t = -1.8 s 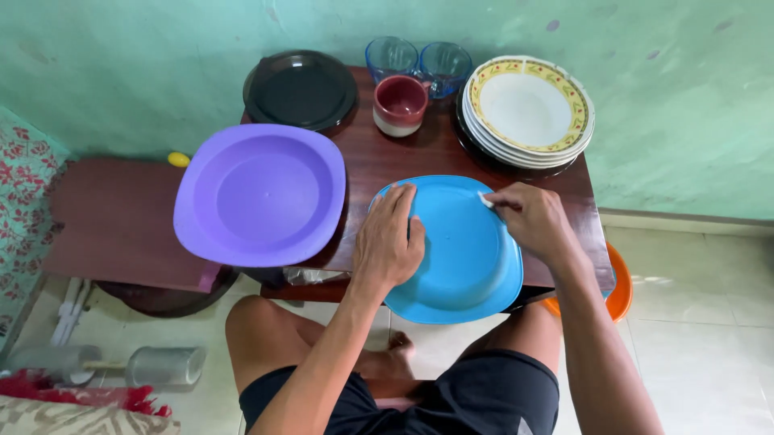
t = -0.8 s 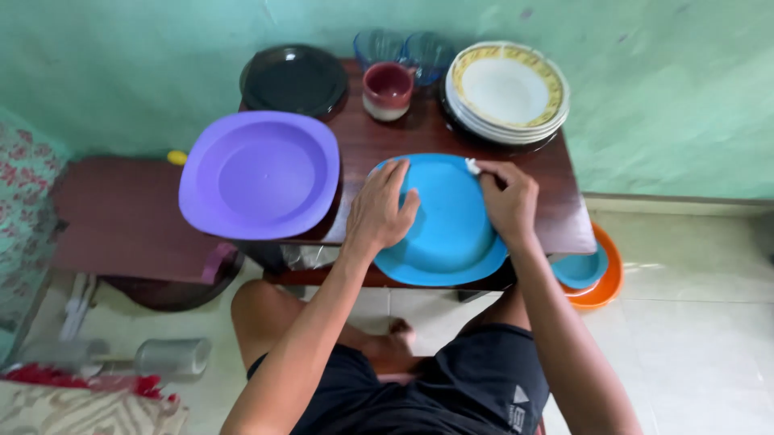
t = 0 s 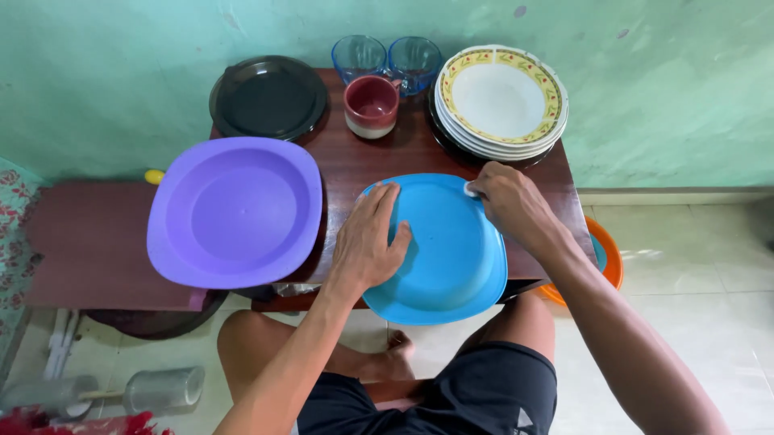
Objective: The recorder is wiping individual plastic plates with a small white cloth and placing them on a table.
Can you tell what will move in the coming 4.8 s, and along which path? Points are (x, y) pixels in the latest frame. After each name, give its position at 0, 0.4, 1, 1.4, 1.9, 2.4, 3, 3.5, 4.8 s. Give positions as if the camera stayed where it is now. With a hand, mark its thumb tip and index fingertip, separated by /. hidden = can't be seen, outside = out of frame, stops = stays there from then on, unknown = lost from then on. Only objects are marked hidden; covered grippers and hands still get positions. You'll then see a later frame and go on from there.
blue plastic plate: (431, 248) (432, 251) (423, 261) (425, 262) (427, 265) (430, 262) (426, 257) (428, 255) (431, 266)
small white cloth: (470, 190) (473, 193) (474, 203) (484, 212) (496, 221) (456, 193) (455, 184) (468, 204) (458, 229)
left hand: (406, 224)/(393, 185) (406, 225)/(393, 189) (408, 229)/(412, 193) (406, 229)/(411, 193) (409, 231)/(413, 195) (411, 228)/(412, 194) (407, 220)/(407, 186) (407, 218)/(405, 185) (460, 226)/(452, 216)
right hand: (487, 196)/(469, 189) (483, 193)/(472, 193) (485, 203)/(476, 200) (490, 215)/(488, 211) (503, 224)/(508, 225) (465, 200)/(456, 197) (444, 198)/(439, 181) (479, 209)/(472, 192) (469, 229)/(477, 183)

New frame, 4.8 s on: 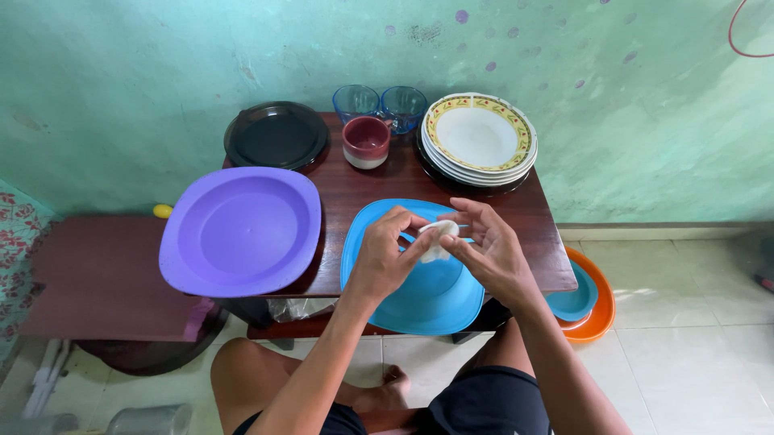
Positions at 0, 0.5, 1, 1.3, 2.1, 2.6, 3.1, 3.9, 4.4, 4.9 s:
blue plastic plate: (412, 266) (412, 266) (412, 266) (412, 266) (412, 256) (402, 262) (399, 261) (404, 260) (401, 247) (401, 244)
small white cloth: (438, 238) (438, 250) (435, 236) (446, 248) (420, 196) (449, 223) (451, 226) (461, 234) (455, 213) (459, 219)
left hand: (438, 233)/(432, 226) (437, 238)/(437, 217) (426, 236)/(421, 236) (428, 245)/(438, 235) (411, 227)/(394, 198) (405, 223)/(398, 201) (403, 221)/(395, 199) (408, 218)/(397, 198) (406, 216)/(385, 193) (411, 216)/(399, 190)
right hand: (447, 238)/(454, 200) (442, 246)/(434, 234) (445, 238)/(442, 215) (463, 232)/(451, 234) (440, 206)/(427, 190) (472, 251)/(453, 223) (468, 256)/(452, 230) (463, 266)/(457, 235) (462, 218)/(452, 206) (463, 221)/(455, 213)

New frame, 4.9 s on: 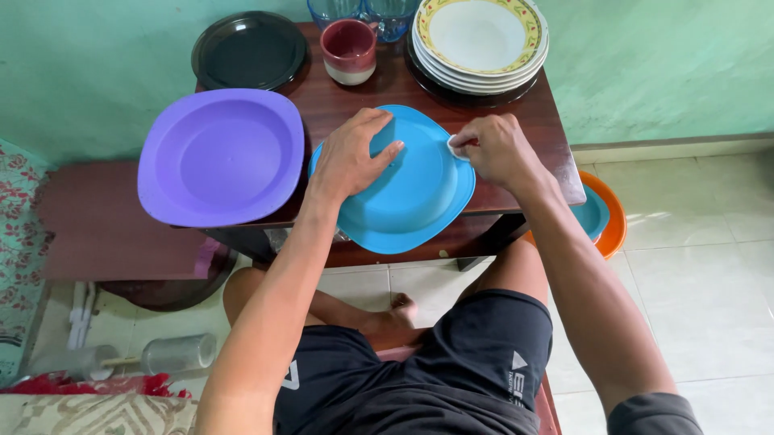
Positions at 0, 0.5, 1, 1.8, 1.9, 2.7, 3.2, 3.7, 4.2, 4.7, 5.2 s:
blue plastic plate: (392, 178) (392, 174) (394, 172) (398, 189) (400, 196) (400, 197) (369, 216) (355, 237) (375, 142) (435, 114) (423, 123)
small white cloth: (457, 146) (465, 156) (438, 112) (439, 124) (440, 126) (445, 81) (429, 114) (422, 140) (481, 110) (537, 62) (498, 41)
left hand: (401, 145)/(387, 117) (392, 130)/(373, 112) (389, 125)/(364, 108) (364, 99)/(350, 130) (365, 109)/(354, 136) (387, 85)/(364, 122) (396, 104)/(366, 128) (392, 126)/(366, 142) (281, 45)/(300, 89) (339, 96)/(365, 122) (458, 53)/(423, 76)
right hand: (461, 149)/(452, 140) (478, 157)/(465, 152) (444, 122)/(441, 109) (445, 140)/(446, 122) (448, 132)/(449, 116) (445, 104)/(445, 84) (436, 129)/(437, 95) (427, 149)/(427, 120) (481, 116)/(487, 91) (530, 64)/(535, 36) (512, 44)/(515, 21)

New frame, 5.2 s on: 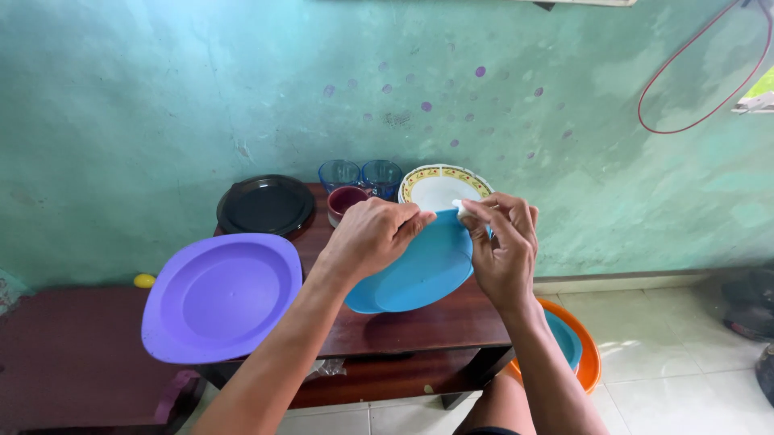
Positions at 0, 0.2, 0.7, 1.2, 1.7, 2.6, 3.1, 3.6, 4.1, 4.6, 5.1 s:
blue plastic plate: (409, 262) (404, 253) (396, 250) (386, 253) (353, 252) (391, 253) (376, 251) (355, 250) (353, 253) (359, 269) (331, 254)
small white cloth: (461, 209) (473, 219) (451, 204) (437, 203) (392, 263) (407, 191) (425, 231) (383, 318) (379, 319) (420, 287) (411, 192)
left hand: (433, 217)/(408, 229) (409, 208)/(380, 229) (391, 207)/(363, 233) (362, 218)/(340, 248) (292, 223)/(294, 262) (365, 244)/(359, 273) (335, 240)/(331, 275) (315, 236)/(325, 262) (308, 246)/(316, 267) (296, 253)/(307, 282) (268, 231)/(256, 264)
right hand: (470, 211)/(471, 198) (472, 226)/(475, 217) (448, 210)/(449, 199) (438, 212)/(439, 202) (395, 265)/(397, 257) (408, 195)/(410, 182) (426, 234)/(424, 226) (383, 318)/(386, 306) (374, 327)/(378, 317) (424, 289)/(423, 280) (415, 189)/(412, 177)

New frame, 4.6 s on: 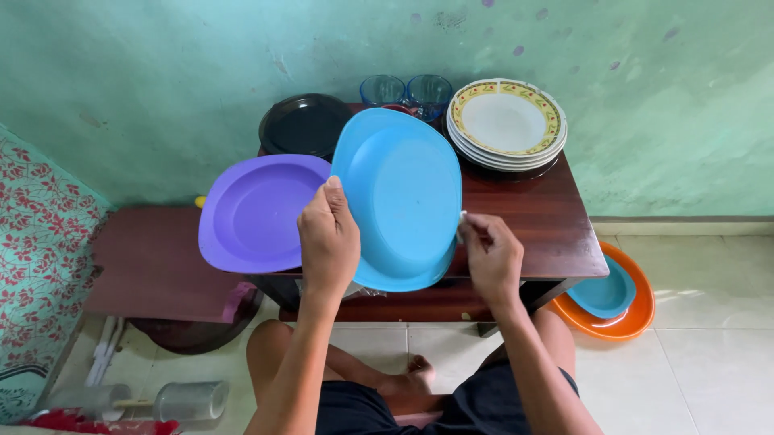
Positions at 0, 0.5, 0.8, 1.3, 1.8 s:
blue plastic plate: (395, 199) (364, 181) (288, 157) (274, 220) (292, 225)
small white cloth: (462, 222) (458, 114) (398, 166) (383, 191) (370, 212)
left hand: (330, 180)/(343, 211) (297, 153)/(289, 189) (258, 184)/(233, 186) (265, 290)/(263, 264) (244, 226)/(210, 215)
right hand: (466, 225)/(466, 215) (462, 110)/(460, 97) (407, 146)/(385, 133) (336, 178)/(328, 186) (344, 208)/(351, 204)

